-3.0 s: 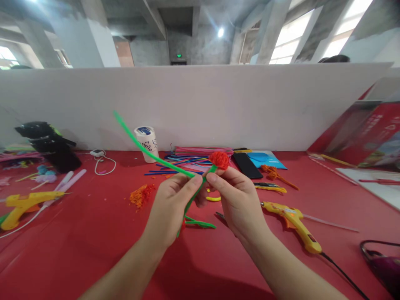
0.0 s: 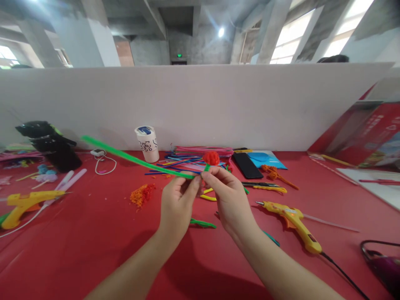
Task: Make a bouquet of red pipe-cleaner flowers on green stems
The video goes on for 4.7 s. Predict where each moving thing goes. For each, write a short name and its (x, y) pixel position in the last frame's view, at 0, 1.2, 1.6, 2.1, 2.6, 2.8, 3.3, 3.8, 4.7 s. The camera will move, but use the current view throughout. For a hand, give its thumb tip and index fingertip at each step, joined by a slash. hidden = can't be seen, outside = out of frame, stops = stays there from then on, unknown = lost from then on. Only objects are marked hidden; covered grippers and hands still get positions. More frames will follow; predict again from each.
red pipe-cleaner flower with long green wrapping stem: (204, 173) (206, 176) (205, 181) (203, 182) (173, 179) (171, 192) (169, 193) (175, 195) (178, 196)
red pipe-cleaner flower with short green stem: (196, 223) (196, 223) (196, 223) (196, 223) (196, 223) (185, 228) (169, 218) (172, 208) (175, 206)
left hand: (200, 177)/(202, 186) (205, 179)/(210, 184) (201, 182)/(207, 190) (202, 183)/(205, 190) (174, 180)/(172, 184) (175, 197)/(173, 195) (175, 198)/(175, 197) (182, 202)/(183, 196) (181, 203)/(182, 200)
right hand: (204, 173)/(207, 180) (207, 172)/(211, 180) (206, 178)/(207, 183) (205, 179)/(208, 182) (196, 213)/(193, 213) (197, 222)/(192, 225) (185, 197)/(187, 204) (178, 201)/(183, 200) (186, 201)/(178, 199)

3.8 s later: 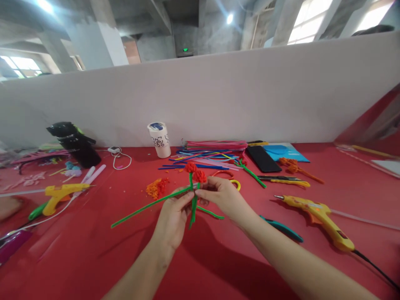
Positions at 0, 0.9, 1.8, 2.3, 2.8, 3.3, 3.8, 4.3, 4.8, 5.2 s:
red pipe-cleaner flower with short green stem: (196, 193) (197, 193) (201, 193) (200, 192) (197, 195) (201, 194) (200, 194) (212, 180) (213, 233) (213, 233)
left hand: (198, 193)/(199, 187) (198, 194)/(198, 192) (201, 196)/(201, 194) (197, 194)/(196, 193) (197, 193)/(197, 192) (199, 194)/(198, 193) (197, 193)/(196, 194) (188, 188)/(189, 189) (186, 187)/(187, 196) (191, 189)/(190, 190)
right hand: (195, 192)/(200, 191) (202, 192)/(195, 191) (198, 188)/(203, 193) (197, 189)/(199, 188) (197, 190)/(200, 192) (199, 191)/(202, 196) (197, 191)/(200, 195) (209, 185)/(210, 188) (206, 192)/(211, 200) (200, 195)/(199, 204)

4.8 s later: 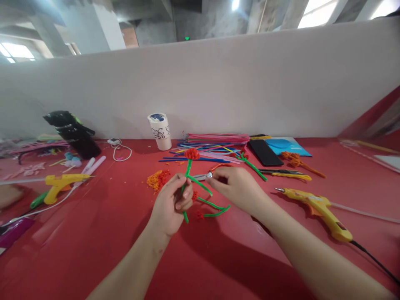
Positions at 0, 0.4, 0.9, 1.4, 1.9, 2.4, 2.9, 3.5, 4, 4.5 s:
red pipe-cleaner flower with long green wrapping stem: (188, 177) (192, 177) (201, 180) (202, 181) (199, 182) (203, 181) (200, 181) (202, 180) (198, 179) (200, 182)
left hand: (187, 177)/(188, 186) (192, 179)/(191, 181) (199, 187)/(199, 189) (200, 193)/(201, 190) (195, 181)/(199, 190) (198, 187)/(201, 188) (197, 181)/(199, 190) (197, 182)/(201, 191) (193, 182)/(195, 192) (195, 181)/(199, 190)
right hand: (207, 182)/(213, 191) (202, 185)/(201, 194) (200, 180)/(204, 183) (200, 182)/(207, 185) (200, 181)/(204, 185) (203, 178)/(208, 186) (201, 179)/(204, 185) (203, 178)/(209, 187) (199, 177)/(205, 186) (202, 180)/(206, 187)

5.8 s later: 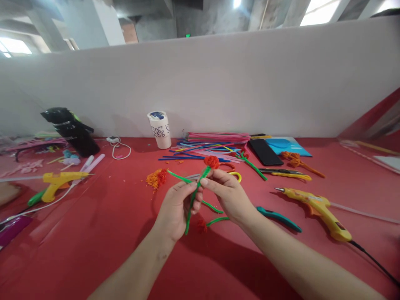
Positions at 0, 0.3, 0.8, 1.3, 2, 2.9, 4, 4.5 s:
red pipe-cleaner flower with long green wrapping stem: (200, 181) (201, 180) (202, 180) (201, 180) (184, 171) (197, 175) (196, 175) (201, 176)
red pipe-cleaner flower with short green stem: (214, 221) (214, 221) (214, 221) (214, 221) (210, 207) (200, 187) (200, 185) (203, 185)
left hand: (196, 183)/(198, 189) (196, 189)/(200, 191) (200, 182)/(202, 190) (199, 182)/(199, 184) (187, 174)/(186, 176) (199, 184)/(199, 180) (198, 182)/(191, 181) (200, 184)/(192, 181)
right hand: (201, 180)/(202, 185) (199, 179)/(206, 188) (204, 180)/(207, 185) (202, 177)/(204, 183) (205, 206)/(204, 209) (201, 180)/(208, 184) (201, 182)/(206, 187) (201, 184)/(206, 192)

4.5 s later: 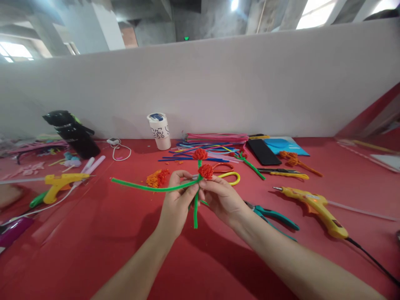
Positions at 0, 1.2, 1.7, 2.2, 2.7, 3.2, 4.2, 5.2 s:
red pipe-cleaner flower with long green wrapping stem: (199, 176) (196, 168) (185, 174) (186, 174) (198, 177) (197, 176) (200, 179) (200, 177)
red pipe-cleaner flower with short green stem: (201, 183) (198, 182) (185, 179) (183, 178) (192, 180) (191, 180) (194, 183) (194, 181)
left hand: (198, 183)/(190, 180) (198, 185)/(199, 178) (189, 182)/(187, 184) (187, 179)/(185, 180) (196, 182)/(194, 187) (197, 181)/(194, 185) (201, 185)/(198, 188) (195, 184)/(197, 188)
right hand: (199, 184)/(204, 191) (203, 181)/(204, 187) (192, 190)/(188, 183) (195, 185)/(187, 182) (203, 186)/(196, 187) (197, 183)/(201, 182) (199, 186)/(205, 184) (197, 181)/(202, 183)

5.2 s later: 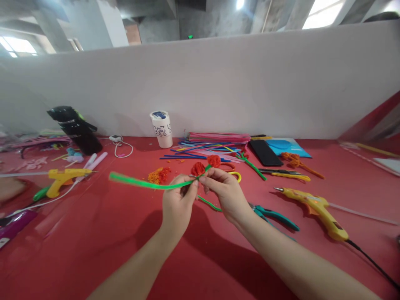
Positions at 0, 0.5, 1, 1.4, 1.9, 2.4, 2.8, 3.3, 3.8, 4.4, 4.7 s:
red pipe-cleaner flower with long green wrapping stem: (202, 175) (206, 176) (198, 170) (205, 168) (201, 174) (197, 174) (192, 171) (200, 175) stops
left hand: (197, 182)/(199, 186) (201, 180)/(203, 187) (193, 175)/(194, 182) (196, 184)/(201, 183) (200, 182)/(203, 182) (196, 176)/(197, 184) (192, 175)/(190, 184) (199, 182)/(200, 186) (199, 179)/(200, 184) (198, 180)/(197, 188) (198, 181)/(200, 189)
right hand: (199, 178)/(204, 181) (200, 180)/(205, 184) (199, 177)/(201, 177) (202, 181)/(203, 182) (203, 180)/(206, 183) (201, 181)/(202, 183) (208, 169)/(211, 166) (200, 179)/(201, 177) (201, 179)/(203, 182) stops

